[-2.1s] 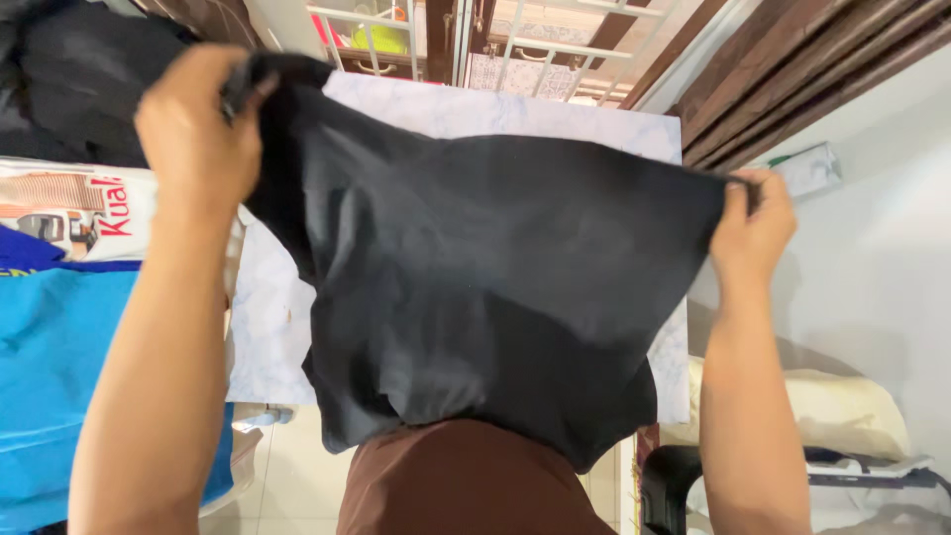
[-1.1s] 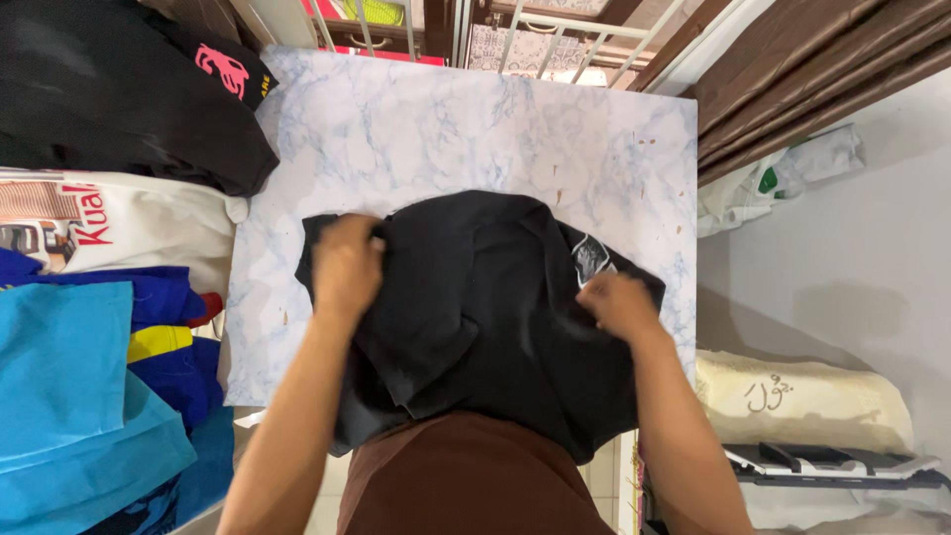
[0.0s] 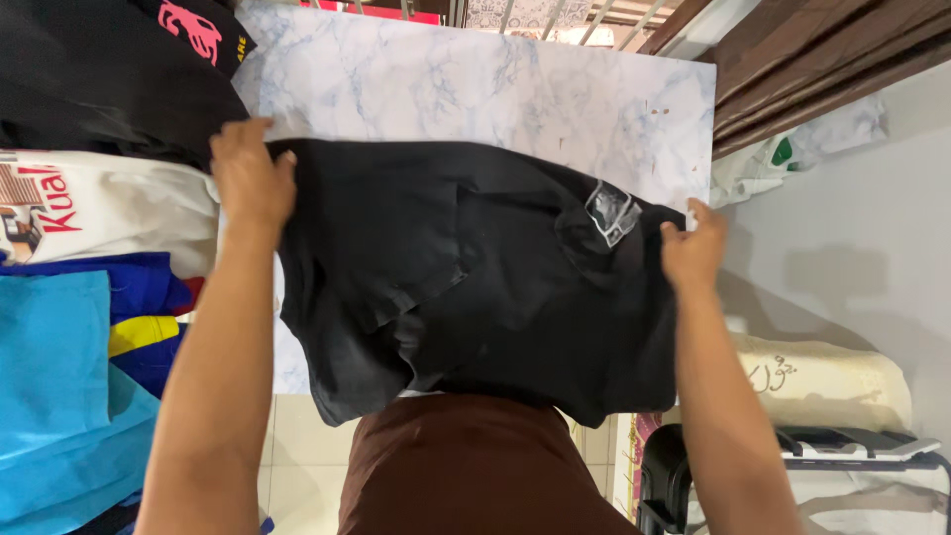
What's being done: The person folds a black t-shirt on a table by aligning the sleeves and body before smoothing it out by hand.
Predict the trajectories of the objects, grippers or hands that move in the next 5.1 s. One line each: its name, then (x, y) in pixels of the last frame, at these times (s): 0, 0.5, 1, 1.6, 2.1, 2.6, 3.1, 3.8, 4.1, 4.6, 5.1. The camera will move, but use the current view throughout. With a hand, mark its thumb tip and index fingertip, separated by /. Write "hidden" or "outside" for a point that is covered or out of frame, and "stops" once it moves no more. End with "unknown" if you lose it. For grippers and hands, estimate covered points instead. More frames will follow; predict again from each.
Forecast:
black t-shirt with white-framed prints: (475, 275) (474, 275) (481, 288) (478, 288) (482, 281) (478, 280) (477, 282) (490, 288) stops
left hand: (292, 156)/(275, 136) (400, 296)/(405, 273) (329, 316)/(337, 308) (305, 196)/(271, 186) (280, 168)/(270, 180) (279, 167)/(277, 188) (269, 163)/(271, 180) (311, 230)/(275, 225) (301, 246)/(279, 253) (310, 291)/(270, 267) (298, 325)/(298, 305)
right hand: (661, 225)/(684, 204) (630, 257)/(628, 239) (703, 283)/(689, 268) (662, 231)/(686, 234) (731, 212)/(723, 224) (690, 214)/(695, 205) (696, 222)/(701, 230) (715, 210)/(721, 199) (691, 242)/(710, 226) (696, 252)/(714, 237) (708, 253)/(730, 238)

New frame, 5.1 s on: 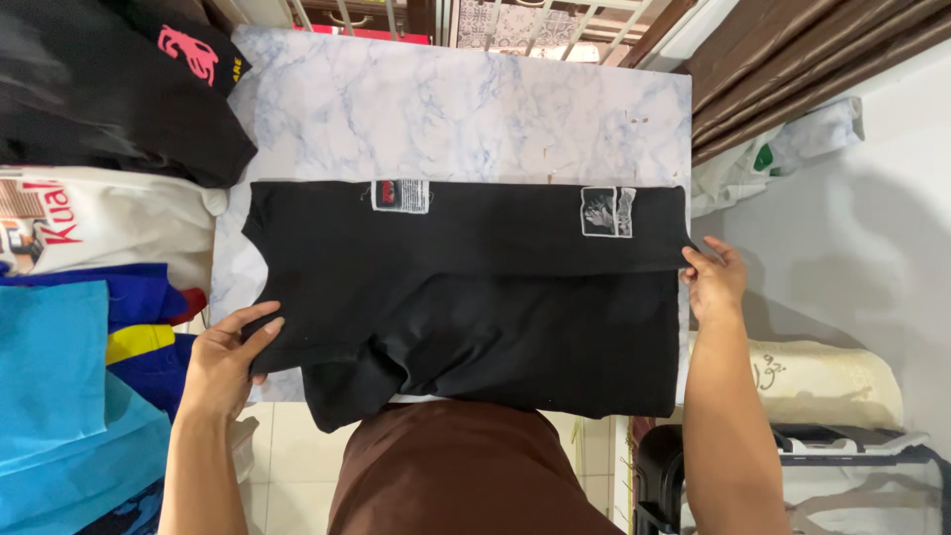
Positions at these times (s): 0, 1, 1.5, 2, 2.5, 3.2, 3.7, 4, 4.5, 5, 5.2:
black t-shirt with white-framed prints: (470, 294) (469, 291) (466, 293) (463, 289) (456, 293) (448, 298) (458, 293) (454, 290) (460, 294) stops
left hand: (281, 327)/(281, 308) (231, 348)/(262, 318) (295, 347)/(290, 321) (250, 368)/(279, 302) (279, 351)/(282, 300) (279, 253)/(275, 275) (279, 238)/(271, 254) (279, 243)/(245, 237) (420, 240)/(414, 210) (377, 209)/(368, 184) (372, 199)/(364, 198)
right hand: (685, 252)/(705, 237) (694, 265)/(708, 252) (661, 272)/(676, 257) (400, 305)/(405, 285) (370, 318)/(373, 299) (405, 261)/(409, 255) (404, 250)/(410, 230) (442, 251)/(446, 231) (491, 247)/(487, 213) (510, 213)/(507, 185) (518, 202)/(522, 194)

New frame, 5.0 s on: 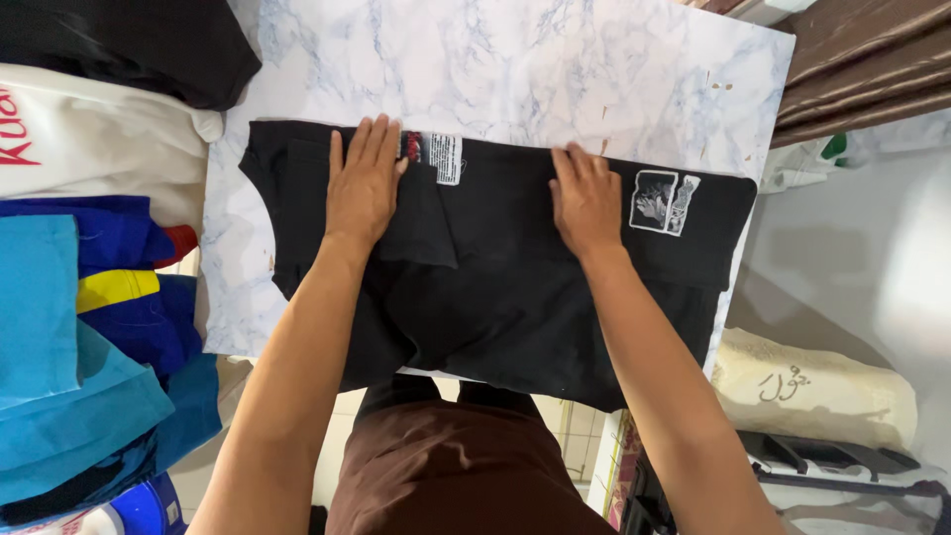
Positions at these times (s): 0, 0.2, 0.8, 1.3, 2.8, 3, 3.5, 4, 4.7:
black t-shirt with white-framed prints: (490, 260) (492, 265) (493, 268) (494, 261) (487, 281) (486, 278) (493, 278) (499, 249) (488, 260)
left hand: (404, 162)/(396, 130) (399, 148)/(390, 145) (305, 133)/(282, 125) (302, 125)/(275, 92) (271, 357)/(268, 353) (343, 392)/(332, 373) (341, 308)/(289, 241) (382, 235)/(319, 185) (285, 397)/(292, 372)
right hand: (552, 185)/(555, 152) (564, 173)/(569, 164) (641, 182)/(651, 173) (686, 188)/(693, 175) (481, 322)/(490, 273) (481, 322)/(491, 273) (513, 399)/(522, 337) (610, 306)/(614, 285) (675, 330)/(680, 315)

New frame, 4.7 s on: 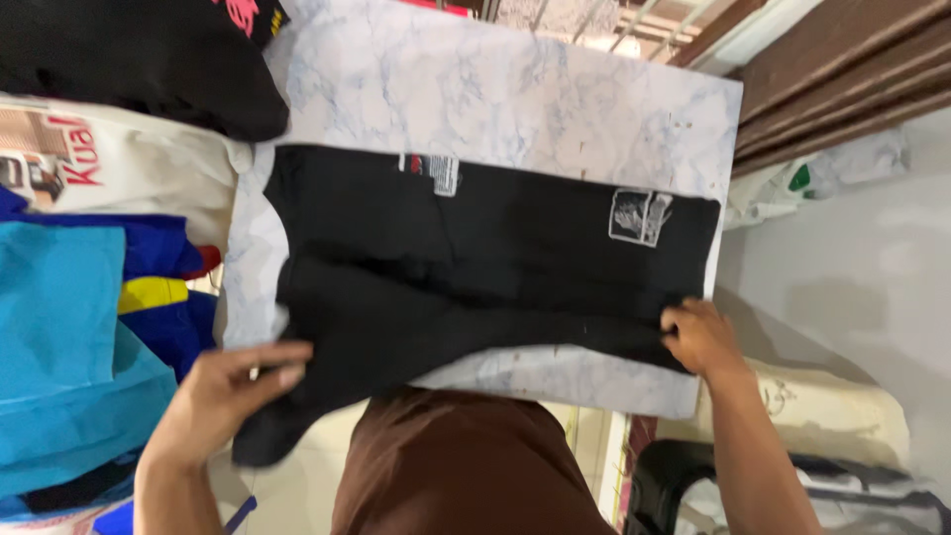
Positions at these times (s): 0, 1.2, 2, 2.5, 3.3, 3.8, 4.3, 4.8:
black t-shirt with white-framed prints: (483, 265) (492, 229) (492, 248) (491, 258) (476, 257) (466, 255) stops
left hand: (297, 377)/(304, 358) (316, 255)/(290, 252) (290, 297)/(268, 296) (290, 300)/(267, 305) (346, 252)/(332, 228) (361, 258)/(324, 233) (292, 204)/(332, 224) (330, 248)/(307, 215)
right hand: (664, 336)/(668, 321) (695, 278)/(708, 280) (708, 299)/(719, 314) (705, 300)/(717, 313) (471, 250)/(475, 230) (400, 222)/(389, 196) (404, 272)/(395, 271) (432, 252)/(409, 236)

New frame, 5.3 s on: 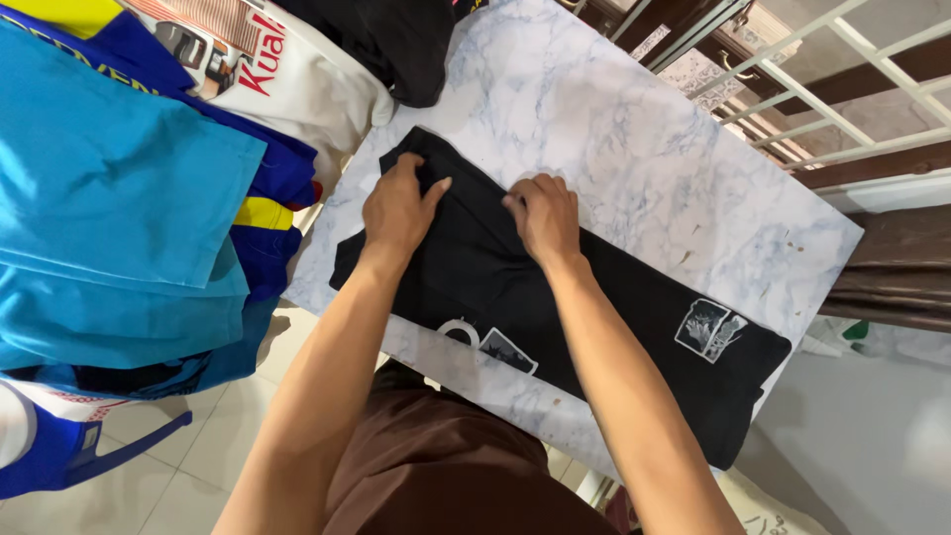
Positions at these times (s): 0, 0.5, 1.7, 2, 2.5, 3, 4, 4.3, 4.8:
left hand: (443, 184)/(417, 175) (435, 175)/(418, 170) (449, 193)/(423, 190) (441, 189)/(424, 188) (434, 231)/(416, 203) (435, 203)/(419, 206) (465, 235)/(452, 187) (470, 236)/(454, 187) (525, 273)/(517, 225)
right hand: (512, 199)/(516, 191) (525, 189)/(531, 185) (504, 286)/(511, 313) (538, 264)/(536, 291) (528, 274)/(538, 274) (520, 275)/(549, 267) (492, 281)/(523, 238) (580, 294)/(607, 265) (748, 379)/(778, 390)

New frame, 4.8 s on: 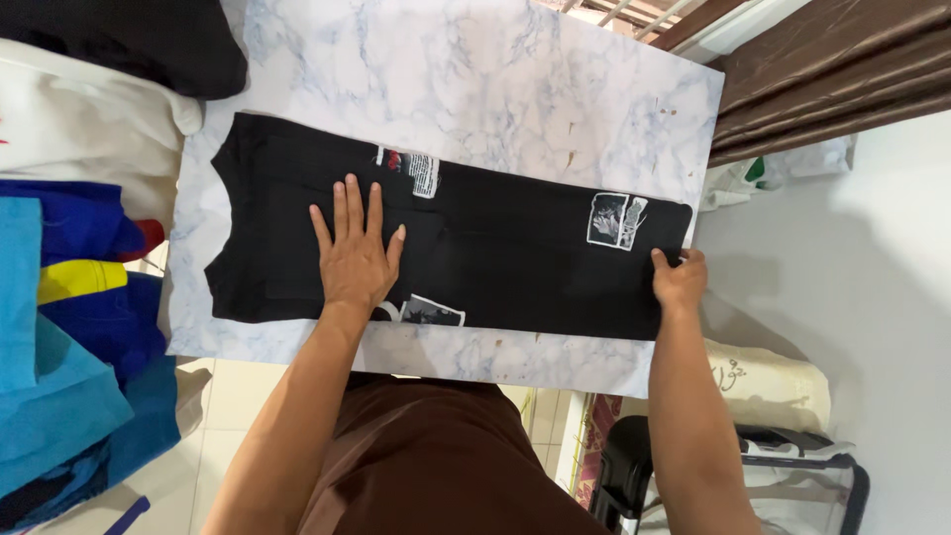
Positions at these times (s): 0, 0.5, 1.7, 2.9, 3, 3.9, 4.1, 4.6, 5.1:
black t-shirt with white-framed prints: (453, 245) (475, 247) (364, 225) (367, 224) (366, 226) (371, 230) (365, 232) (371, 235) (373, 236)
left hand: (401, 230)/(374, 184) (408, 233)/(374, 190) (282, 199)/(259, 192) (277, 132)/(259, 136) (268, 124)/(258, 136) (256, 111)/(255, 132) (255, 112)/(252, 135) (263, 120)/(256, 134) (272, 133)/(269, 122)
right hand: (657, 251)/(686, 252) (700, 262)/(710, 259) (435, 262)/(450, 221) (386, 257)/(397, 208) (386, 258)/(398, 209) (438, 200)/(454, 164) (468, 182)/(479, 169) (483, 184)/(492, 176) (491, 189)/(507, 185)

